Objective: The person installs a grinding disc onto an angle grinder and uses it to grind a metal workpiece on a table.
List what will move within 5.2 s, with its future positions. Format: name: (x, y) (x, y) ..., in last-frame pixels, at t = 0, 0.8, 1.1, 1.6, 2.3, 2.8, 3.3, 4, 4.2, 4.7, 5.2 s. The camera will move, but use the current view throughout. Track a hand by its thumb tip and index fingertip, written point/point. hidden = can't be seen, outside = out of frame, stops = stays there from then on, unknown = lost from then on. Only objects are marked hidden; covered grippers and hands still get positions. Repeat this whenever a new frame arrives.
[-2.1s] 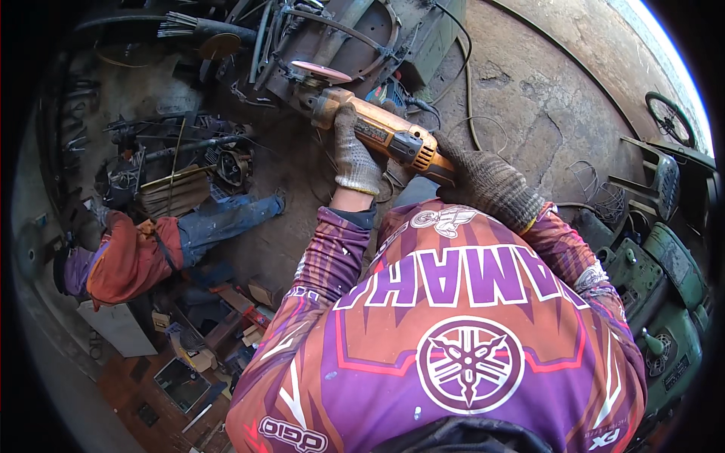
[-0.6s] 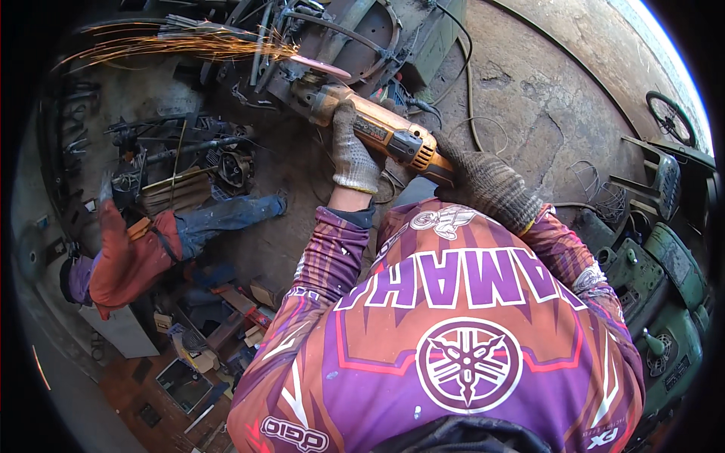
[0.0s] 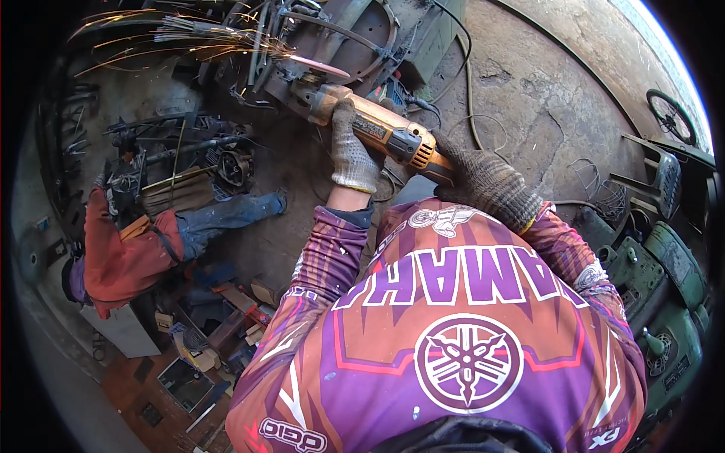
right hand: (442, 195)/(432, 134) (445, 193)/(435, 131) (445, 193)/(434, 136) (444, 193)/(431, 137) (445, 192)/(433, 133) (446, 197)/(433, 142) (439, 198)/(431, 139) (442, 210)/(433, 153) (434, 213)/(434, 157) (425, 209)/(428, 150) (426, 210)/(428, 155)

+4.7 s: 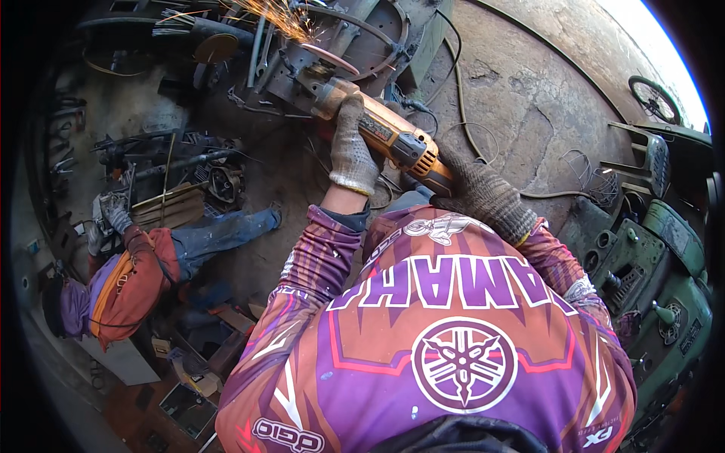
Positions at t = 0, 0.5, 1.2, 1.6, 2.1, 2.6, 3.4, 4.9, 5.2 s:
orange angle grinder with disc: (376, 122) (375, 121) (378, 125) (378, 122) (382, 129) (380, 124) (379, 127) (383, 125) (424, 76)
left hand: (346, 99)/(365, 95) (344, 100)/(365, 96) (350, 103)/(366, 99) (347, 100)/(366, 98) (354, 105)/(377, 104) (349, 100)/(368, 99) (346, 108)/(369, 104) (346, 106)/(361, 104) (431, 65)/(399, 60)

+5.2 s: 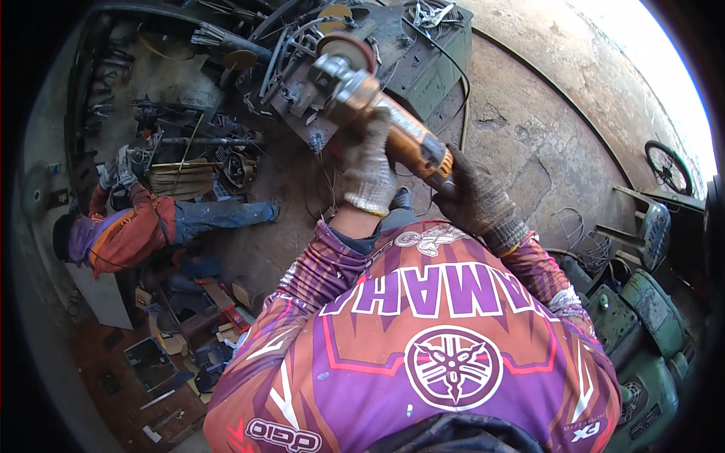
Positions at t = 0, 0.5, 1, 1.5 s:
orange angle grinder with disc: (385, 119) (459, 64) (495, 12) (491, 37)
left hand: (379, 113)/(370, 103) (482, 102)/(486, 80) (505, 52)/(503, 22) (498, 70)/(480, 47)
right hand: (441, 198)/(448, 148) (469, 178)/(477, 145) (485, 114)/(487, 108) (489, 119)/(492, 118)

